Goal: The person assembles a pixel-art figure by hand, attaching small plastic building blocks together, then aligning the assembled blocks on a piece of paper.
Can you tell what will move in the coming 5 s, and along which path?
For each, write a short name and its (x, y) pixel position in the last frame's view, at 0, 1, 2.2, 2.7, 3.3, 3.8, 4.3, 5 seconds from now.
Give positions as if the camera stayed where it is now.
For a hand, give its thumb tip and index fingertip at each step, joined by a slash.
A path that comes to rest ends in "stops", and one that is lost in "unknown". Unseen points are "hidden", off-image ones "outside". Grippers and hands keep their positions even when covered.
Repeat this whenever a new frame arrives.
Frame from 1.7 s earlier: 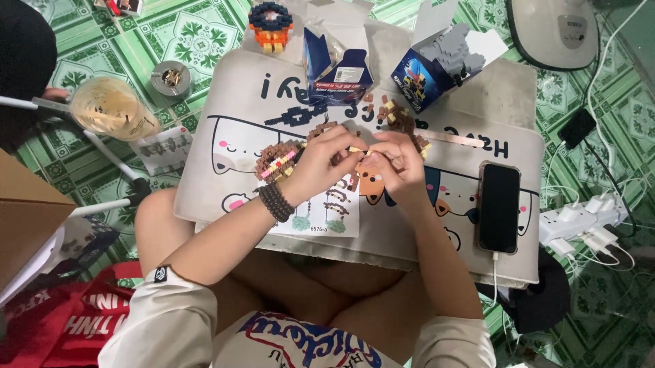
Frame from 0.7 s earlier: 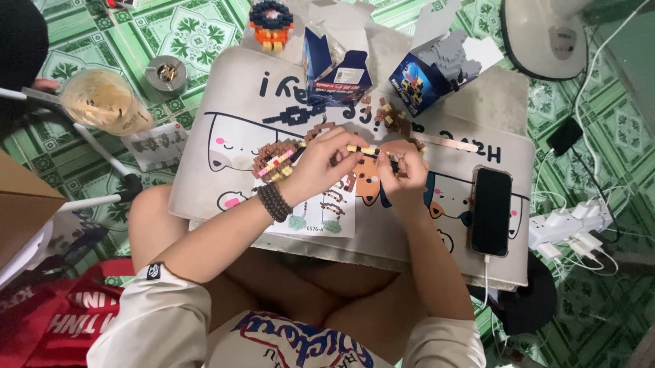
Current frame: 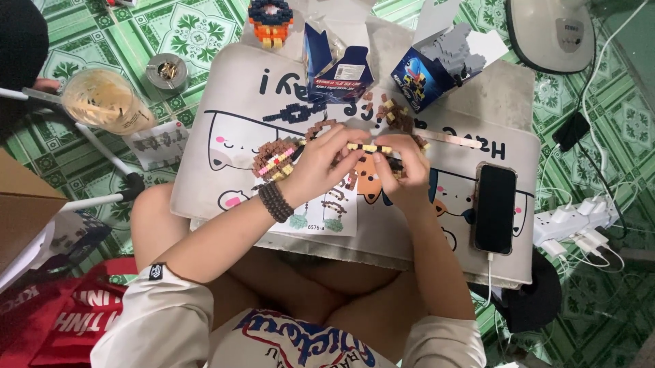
small brown and yellow block ring: (370, 148) (339, 168) (341, 179) (343, 178) (327, 210) (323, 215) (322, 204) (324, 210)
white paper instruction sheet: (317, 206) (317, 206) (317, 206) (317, 206) (291, 216) stops
left hand: (359, 151)/(366, 137) (323, 203)/(324, 203) (333, 185)/(341, 169) (324, 184)/(338, 168) (302, 219)/(320, 206) (305, 237)/(309, 221) (302, 203)/(306, 199) (303, 213)/(309, 202)
right hand: (380, 146)/(378, 138) (358, 178)/(361, 172) (349, 189)/(351, 185) (353, 186)/(358, 187) (360, 238)/(359, 222) (335, 238)/(330, 233) (332, 235)/(330, 236) (334, 235)/(332, 231)

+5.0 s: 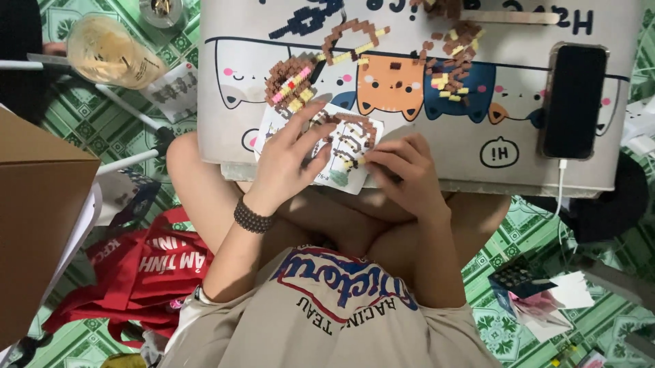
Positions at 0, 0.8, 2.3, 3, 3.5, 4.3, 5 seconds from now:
left hand: (330, 143)/(334, 129) (328, 141)/(338, 130) (333, 150)/(340, 133) (333, 150)/(339, 143) (333, 147)/(340, 141) (334, 148)/(339, 149) (350, 155)/(353, 136)
right hand: (368, 162)/(366, 158) (368, 162)/(372, 152) (358, 150)/(352, 145) (359, 143)/(354, 142) (361, 144)/(352, 141) (361, 145)/(350, 144) (380, 148)/(380, 139)

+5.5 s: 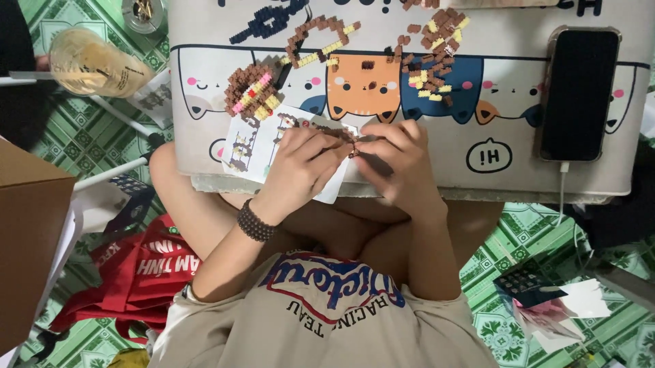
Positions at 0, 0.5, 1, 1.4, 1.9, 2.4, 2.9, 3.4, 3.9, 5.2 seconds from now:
small brown and yellow block ring: (340, 141) (341, 139) (341, 138) (342, 136) (342, 136) (338, 142) (325, 142) (322, 152) (316, 157) (341, 137)
white paper instruction sheet: (289, 151) (287, 153) (287, 153) (287, 153) (287, 153) (287, 153) (287, 153) (287, 153) (287, 153) (280, 168)
left hand: (342, 151)/(346, 153) (345, 152)/(340, 161) (346, 152)/(339, 161) (345, 151)/(341, 157) (346, 151)/(339, 160) (323, 167)/(327, 142) (313, 162)/(312, 152) (298, 165)/(299, 139) (287, 169)/(291, 141) (268, 156)/(280, 151)
right hand: (351, 159)/(359, 150) (352, 157)/(359, 151) (353, 156)/(356, 151) (354, 154)/(355, 149) (354, 154)/(356, 149) (351, 155)/(351, 139) (344, 160)/(341, 155) (343, 167)/(349, 144) (342, 169)/(342, 144) (354, 157)/(362, 125)

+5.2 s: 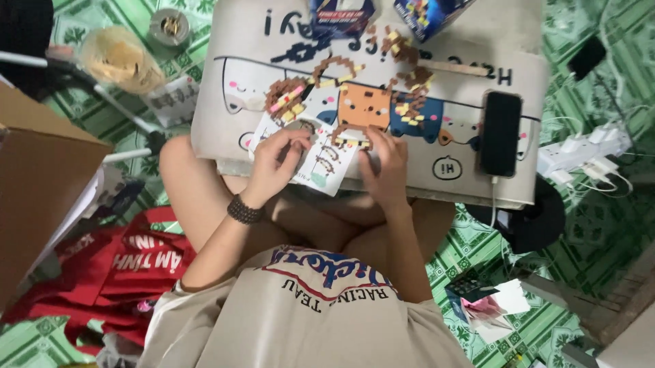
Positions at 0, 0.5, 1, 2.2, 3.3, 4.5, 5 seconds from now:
left hand: (298, 142)/(310, 138) (291, 87)/(308, 84) (368, 54)/(385, 43) (388, 56)/(390, 54) (331, 139)/(330, 140) (326, 131)/(330, 130) (331, 135)/(332, 135)
right hand: (360, 152)/(368, 130) (355, 156)/(356, 139) (344, 162)/(352, 139) (356, 150)/(355, 137) (347, 153)/(338, 143) stops

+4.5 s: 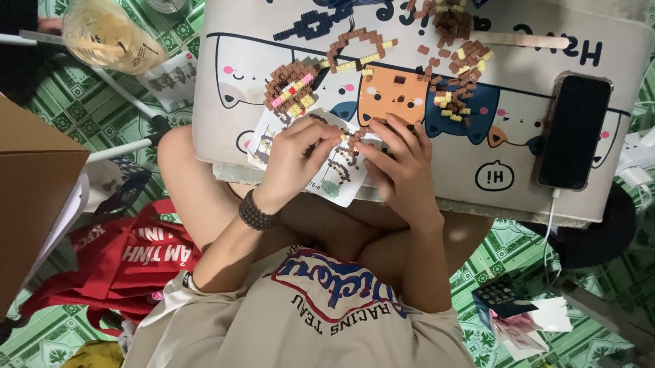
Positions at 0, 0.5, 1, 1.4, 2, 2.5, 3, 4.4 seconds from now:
small brown and yellow block ring: (357, 139) (360, 140) (363, 140) (361, 139) (362, 139) (365, 140) (365, 139) (372, 144)
left hand: (339, 136)/(344, 135) (346, 141)/(347, 140) (344, 139)/(343, 141) (348, 142)/(349, 141) (348, 143)/(349, 142) (338, 170)/(341, 168) (329, 177)/(332, 173) (321, 158)/(326, 151)
right hand: (365, 157)/(353, 147) (366, 159)/(352, 149) (369, 162)/(354, 152) (370, 162)/(354, 152) (368, 160)/(355, 152) (369, 156)/(357, 150) (370, 153)/(360, 147) (371, 153)/(370, 145)

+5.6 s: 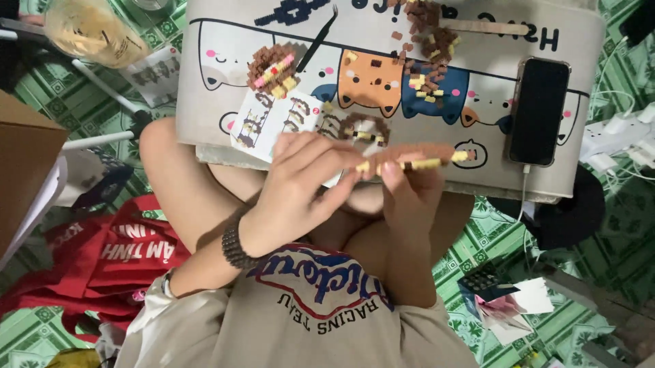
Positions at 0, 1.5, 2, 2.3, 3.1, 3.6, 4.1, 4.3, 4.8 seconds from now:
brown block arch with long yellow bar: (411, 158) (386, 176) (382, 171) (382, 169) (374, 153) stops
left hand: (357, 170)/(363, 170) (334, 200)/(339, 189) (339, 193)/(342, 182) (340, 190)/(341, 179) (332, 168)/(332, 161) (331, 157)/(332, 153) (335, 155)/(341, 155) (333, 158)/(340, 156) (333, 161)/(340, 159)
right hand: (387, 162)/(379, 170) (351, 186)/(354, 191) (351, 180)/(354, 183) (354, 177)/(355, 176) (347, 163)/(346, 159) stops

